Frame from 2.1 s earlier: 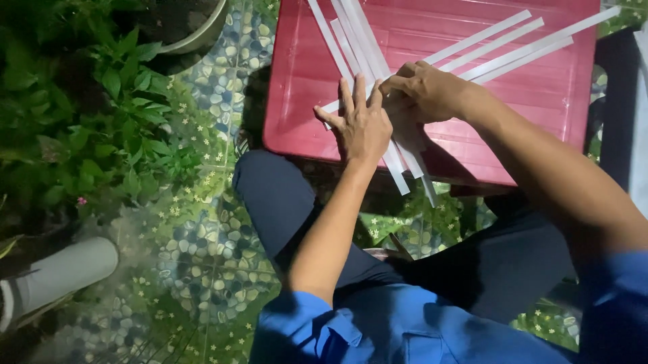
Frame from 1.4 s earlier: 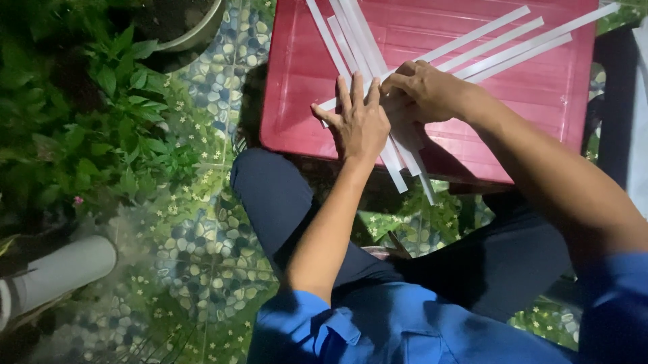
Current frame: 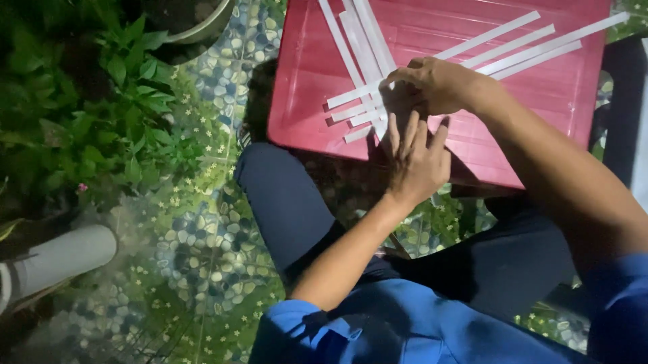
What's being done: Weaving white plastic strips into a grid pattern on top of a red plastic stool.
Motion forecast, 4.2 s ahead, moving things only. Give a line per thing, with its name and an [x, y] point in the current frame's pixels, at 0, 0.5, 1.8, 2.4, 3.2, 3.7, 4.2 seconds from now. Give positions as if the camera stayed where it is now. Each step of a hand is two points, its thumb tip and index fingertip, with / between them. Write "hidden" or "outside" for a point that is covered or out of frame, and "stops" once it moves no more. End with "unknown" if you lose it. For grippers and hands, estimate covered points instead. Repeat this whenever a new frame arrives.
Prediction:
woven grid of white plastic strips: [395, 98] [390, 96] [380, 98] [381, 99] [379, 100] [383, 102] [390, 101]
left hand: [439, 145]/[446, 123] [402, 134]/[369, 83] [373, 123]/[348, 88] [374, 123]/[356, 99] [375, 120]/[346, 89] [376, 117]/[348, 90] [376, 119]/[351, 92]
right hand: [420, 101]/[385, 80] [399, 90]/[378, 76] [371, 92]/[372, 90] [362, 88]/[376, 92] [372, 78]/[380, 93] [399, 86]/[387, 82] [416, 137]/[413, 120]

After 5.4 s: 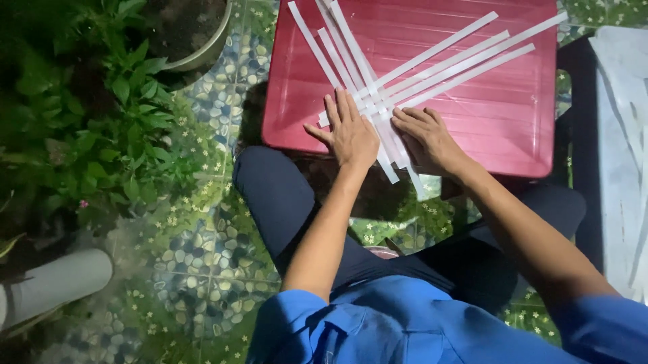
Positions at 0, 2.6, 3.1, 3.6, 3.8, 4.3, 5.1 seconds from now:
woven grid of white plastic strips: [375, 101] [388, 100] stops
single white plastic strip: hidden hidden hidden outside [598, 110] [567, 136] [528, 158]
left hand: [362, 118]/[346, 93] [398, 99]/[393, 70] stops

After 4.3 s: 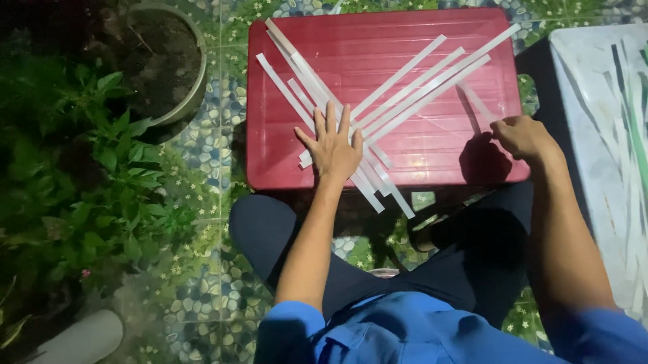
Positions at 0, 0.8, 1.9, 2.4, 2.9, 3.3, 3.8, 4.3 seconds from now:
single white plastic strip: [521, 145] [487, 172] [475, 173] [497, 182] [511, 183] [519, 189] [475, 202] [472, 192]
right hand: [495, 125]/[496, 144] [457, 140]/[452, 125] [454, 142]/[449, 128] [464, 144]/[459, 131] [456, 153]/[450, 146] [465, 151]/[456, 138] [420, 155]/[416, 146] [421, 155]/[406, 137]

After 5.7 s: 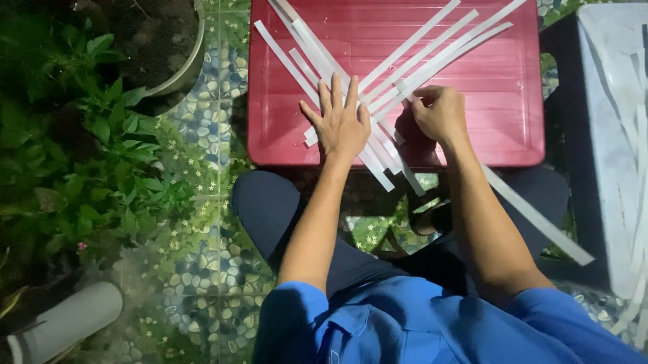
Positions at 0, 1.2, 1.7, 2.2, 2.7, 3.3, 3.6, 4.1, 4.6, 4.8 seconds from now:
single white plastic strip: [484, 170] [449, 153] [430, 141] [413, 123] [391, 105] [373, 91] [360, 83] stops
right hand: [416, 102]/[415, 93] [410, 126]/[412, 113] [397, 119]/[400, 112] [409, 127]/[409, 119] [416, 126]/[414, 118] [416, 131]/[416, 123] [396, 119]/[393, 111] [397, 122]/[391, 114] [387, 122]/[389, 117] [385, 124]/[390, 118]

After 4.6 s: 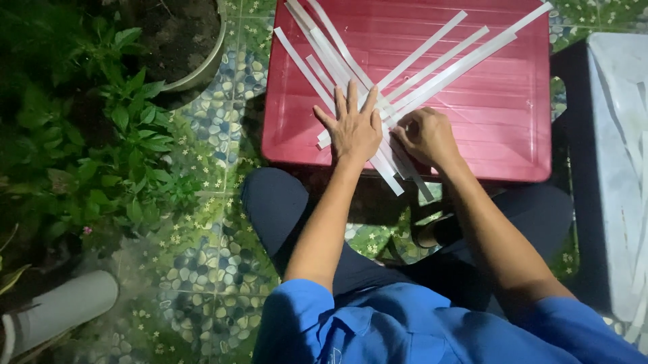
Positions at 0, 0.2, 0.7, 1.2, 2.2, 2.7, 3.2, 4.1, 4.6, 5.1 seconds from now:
left hand: [375, 113]/[374, 89] [375, 112]/[374, 90] [374, 112]/[373, 91] [372, 114]/[373, 93] [432, 144]/[440, 113] [422, 179]/[404, 171] [400, 178]/[389, 181] [410, 175]/[397, 171] [409, 175]/[397, 170] [409, 173]/[390, 177]
right hand: [397, 130]/[399, 125] [395, 132]/[400, 126] [391, 137]/[399, 130] [391, 141]/[398, 130] [412, 126]/[400, 104] [398, 115]/[390, 108] [361, 124]/[362, 121] [373, 116]/[369, 117] [371, 119]/[370, 114] [365, 111]/[362, 113]

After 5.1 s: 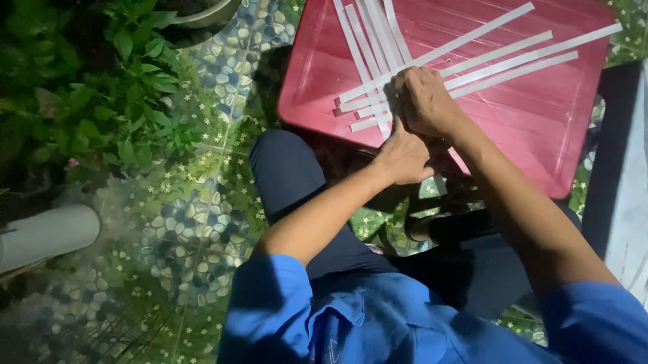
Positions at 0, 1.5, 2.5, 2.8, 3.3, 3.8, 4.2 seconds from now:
left hand: [431, 166]/[409, 166] [428, 165]/[406, 164] [451, 165]/[447, 143] [462, 162]/[463, 131] [371, 91]/[368, 48] [370, 85]/[354, 52] [370, 84]/[357, 52]
right hand: [404, 91]/[401, 92] [396, 91]/[395, 85] [443, 113]/[429, 67] [447, 109]/[428, 63] [441, 108]/[426, 54] [441, 106]/[423, 66] [439, 103]/[421, 66]

